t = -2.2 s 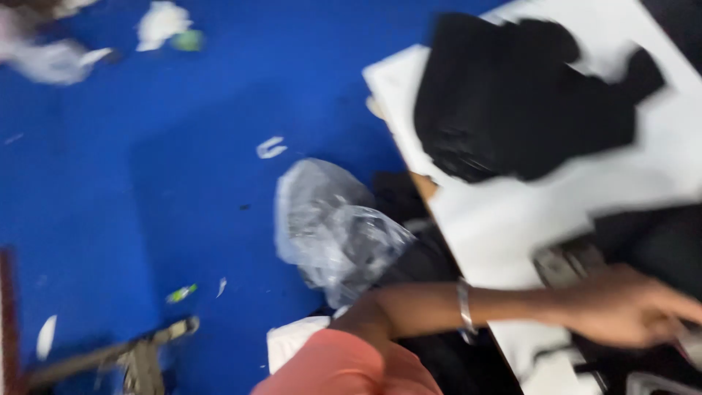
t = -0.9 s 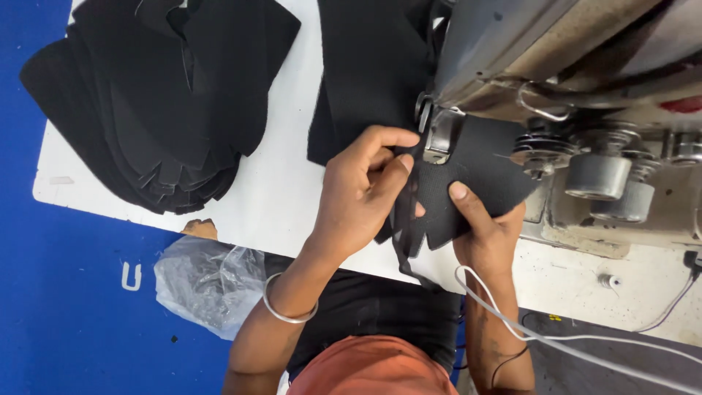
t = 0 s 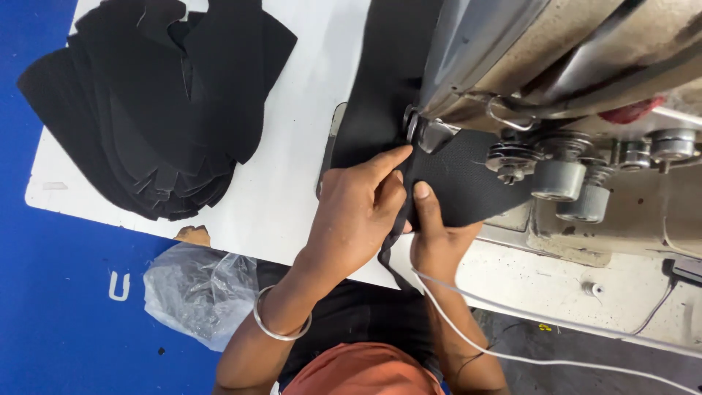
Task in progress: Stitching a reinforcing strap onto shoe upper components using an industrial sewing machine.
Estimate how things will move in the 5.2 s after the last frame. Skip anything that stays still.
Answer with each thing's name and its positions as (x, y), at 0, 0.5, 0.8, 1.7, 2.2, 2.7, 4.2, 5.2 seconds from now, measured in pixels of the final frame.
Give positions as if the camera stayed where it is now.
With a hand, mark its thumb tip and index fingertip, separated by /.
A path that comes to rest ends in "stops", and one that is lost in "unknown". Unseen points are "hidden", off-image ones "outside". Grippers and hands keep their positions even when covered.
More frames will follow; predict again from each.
black fabric shoe upper: (433, 170) (421, 173) (379, 111) (386, 128) (377, 130) (359, 139) (375, 167) (386, 74)
black reinforcing strap: (400, 219) (393, 229) (394, 232) (397, 243) (400, 248) (398, 238) (386, 220) (406, 200)
left hand: (400, 179)/(409, 149) (399, 182)/(407, 148) (393, 181)/(402, 147) (402, 192)/(413, 156) (398, 188)/(406, 153) (398, 197)/(406, 155) (390, 128)/(393, 105) (150, 69)/(88, 71)
right hand: (418, 188)/(428, 171) (374, 206)/(378, 189) (395, 250)/(380, 235) (451, 187)/(458, 181) (424, 198)/(428, 198) (396, 203)/(383, 189) (365, 268)/(351, 266) (384, 258)/(373, 255)

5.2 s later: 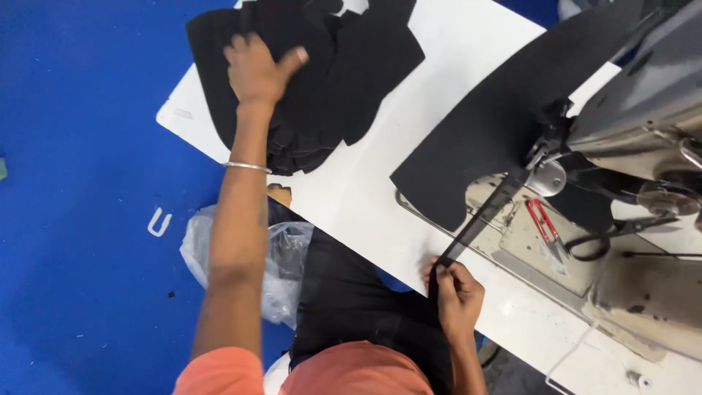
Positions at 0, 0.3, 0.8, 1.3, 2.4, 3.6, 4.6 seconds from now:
black fabric shoe upper: (307, 88) (305, 91) (435, 220) (506, 195) (522, 135) (528, 222) (545, 198)
black reinforcing strap: (480, 219) (473, 218) (485, 255) (473, 249) (501, 184) (487, 252) (483, 249)
left hand: (304, 48)/(258, 36) (297, 55)/(270, 30) (400, 250)/(423, 200) (495, 181)/(492, 141) (513, 189)/(505, 166) (492, 198)/(508, 179) (501, 198)/(517, 173)
right hand: (443, 267)/(433, 261) (442, 265)/(432, 260) (457, 331)/(440, 324) (441, 330)/(425, 326) (425, 296)/(420, 307) (540, 235)/(529, 209) (530, 222)/(537, 200)

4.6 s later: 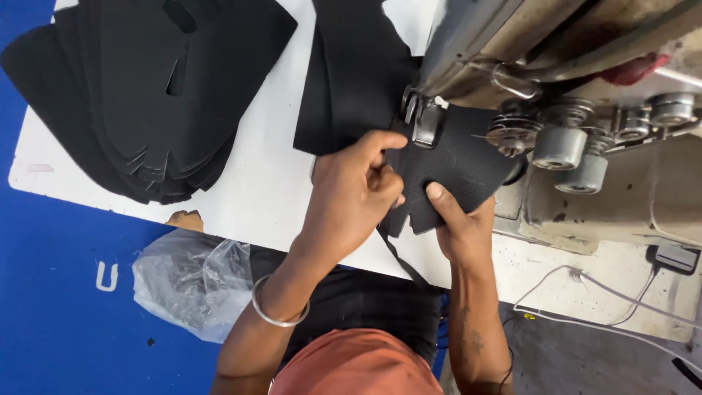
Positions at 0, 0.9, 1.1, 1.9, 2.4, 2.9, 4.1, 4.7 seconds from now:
black fabric shoe upper: (428, 170) (433, 171) (432, 168) (437, 146) (430, 173) (409, 147) (370, 121) (362, 118)
black reinforcing strap: (389, 236) (399, 226) (396, 224) (411, 224) (394, 230) (400, 222) (406, 225) (373, 204)
left hand: (394, 176)/(403, 143) (400, 174)/(409, 139) (400, 174)/(408, 137) (402, 154)/(419, 118) (403, 163)/(416, 125) (404, 165)/(414, 121) (405, 176)/(413, 133) (378, 182)/(396, 144)
right hand: (437, 186)/(441, 159) (402, 188)/(411, 166) (385, 187)/(391, 167) (547, 124)/(535, 117) (445, 167)/(464, 144) (434, 162)/(440, 162) (392, 184)/(386, 173) (402, 176)/(384, 185)

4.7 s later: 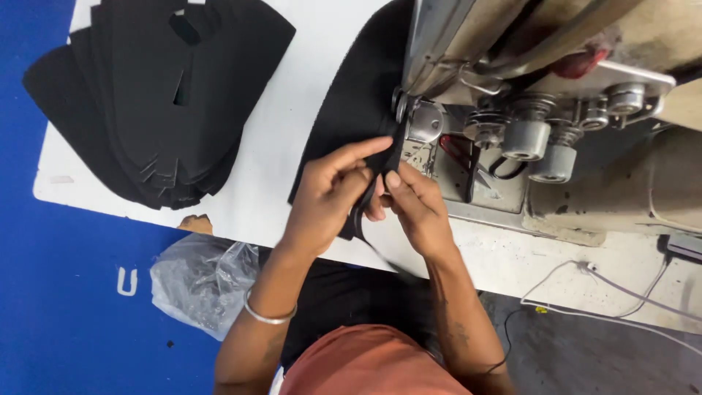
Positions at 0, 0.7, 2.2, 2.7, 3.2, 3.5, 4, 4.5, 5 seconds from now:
black fabric shoe upper: (351, 121) (366, 144) (312, 112) stops
black fabric shoe upper: (173, 121) (173, 121) (204, 92) (155, 90) (365, 196) (385, 209) (398, 215) (401, 199) (407, 173)
black reinforcing strap: (367, 203) (386, 182) (419, 174) (400, 186) (412, 217) (390, 220) (389, 222) (385, 205) (386, 197)
left hand: (371, 181)/(387, 145) (369, 95)/(366, 76) (202, 58)/(153, 41) (144, 79)/(84, 48) (367, 216)/(366, 186) (379, 174)/(370, 145) (377, 176)/(369, 145) (381, 154)/(372, 123) (387, 122)/(372, 85)
right hand: (395, 175)/(378, 185) (381, 212)/(358, 221) (408, 233)/(391, 233) (397, 254)/(379, 259) (410, 314)/(389, 319) (371, 328)/(355, 335) (366, 320)/(351, 325) (362, 299)/(347, 300) (366, 288)/(349, 290)

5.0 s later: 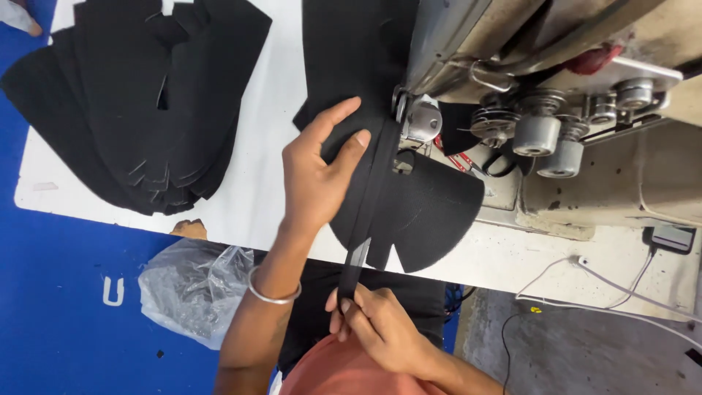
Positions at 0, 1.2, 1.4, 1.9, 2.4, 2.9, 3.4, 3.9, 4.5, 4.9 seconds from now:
black fabric shoe upper: (389, 192) (393, 191) (394, 191) (391, 201) (410, 206) (400, 207) (398, 205) (402, 211) (416, 189) (413, 177)
black reinforcing strap: (369, 208) (361, 233) (362, 233) (363, 238) (369, 249) (342, 249) (349, 251) (362, 249) (378, 237) (379, 230)
left hand: (367, 137)/(350, 99) (376, 149)/(378, 145) (376, 157)/(382, 140) (377, 173)/(383, 154) (380, 182)/(393, 158) (362, 175)/(383, 156) (371, 186)/(386, 159) (369, 190)/(382, 161) (381, 173)/(390, 154) (379, 170)/(390, 148)
right hand: (352, 303)/(334, 306) (350, 286)/(335, 285) (350, 284)/(336, 284) (377, 292)/(358, 270) (448, 218)/(445, 199) (447, 218)/(437, 198) (447, 207)/(434, 185) (431, 204)/(432, 181) (442, 182)/(446, 161) (436, 177)/(437, 164)

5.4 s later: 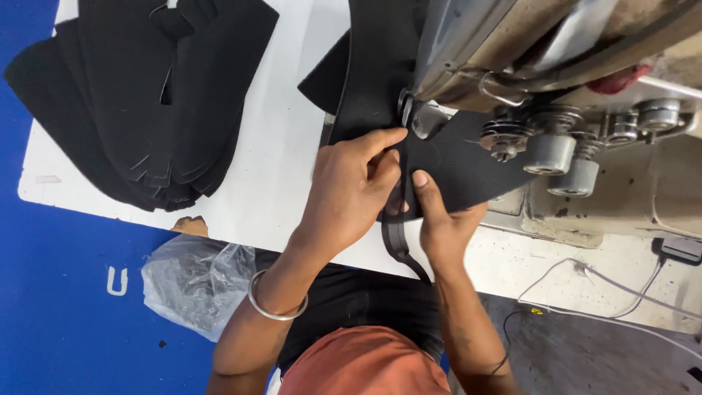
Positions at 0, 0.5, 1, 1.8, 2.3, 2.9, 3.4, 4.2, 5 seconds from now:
black fabric shoe upper: (430, 162) (428, 165) (428, 167) (430, 153) (435, 151) (436, 157) (423, 160) (406, 132) (408, 164)
black reinforcing strap: (394, 225) (396, 220) (392, 220) (393, 216) (404, 214) (402, 219) (373, 221) (379, 214) (371, 232)
left hand: (394, 155)/(403, 132) (393, 161)/(402, 135) (394, 160)/(406, 132) (394, 161)/(409, 123) (399, 166)/(412, 126) (397, 162)/(413, 130) (380, 153)/(401, 130) (390, 153)/(411, 115) (384, 168)/(399, 126)
right hand: (415, 174)/(419, 163) (399, 176)/(399, 164) (388, 180)/(383, 162) outside/(686, 232) (679, 203)/outside (488, 159)/(469, 148) (443, 180)/(431, 169) (452, 86)/(432, 77) (450, 202)/(439, 171)

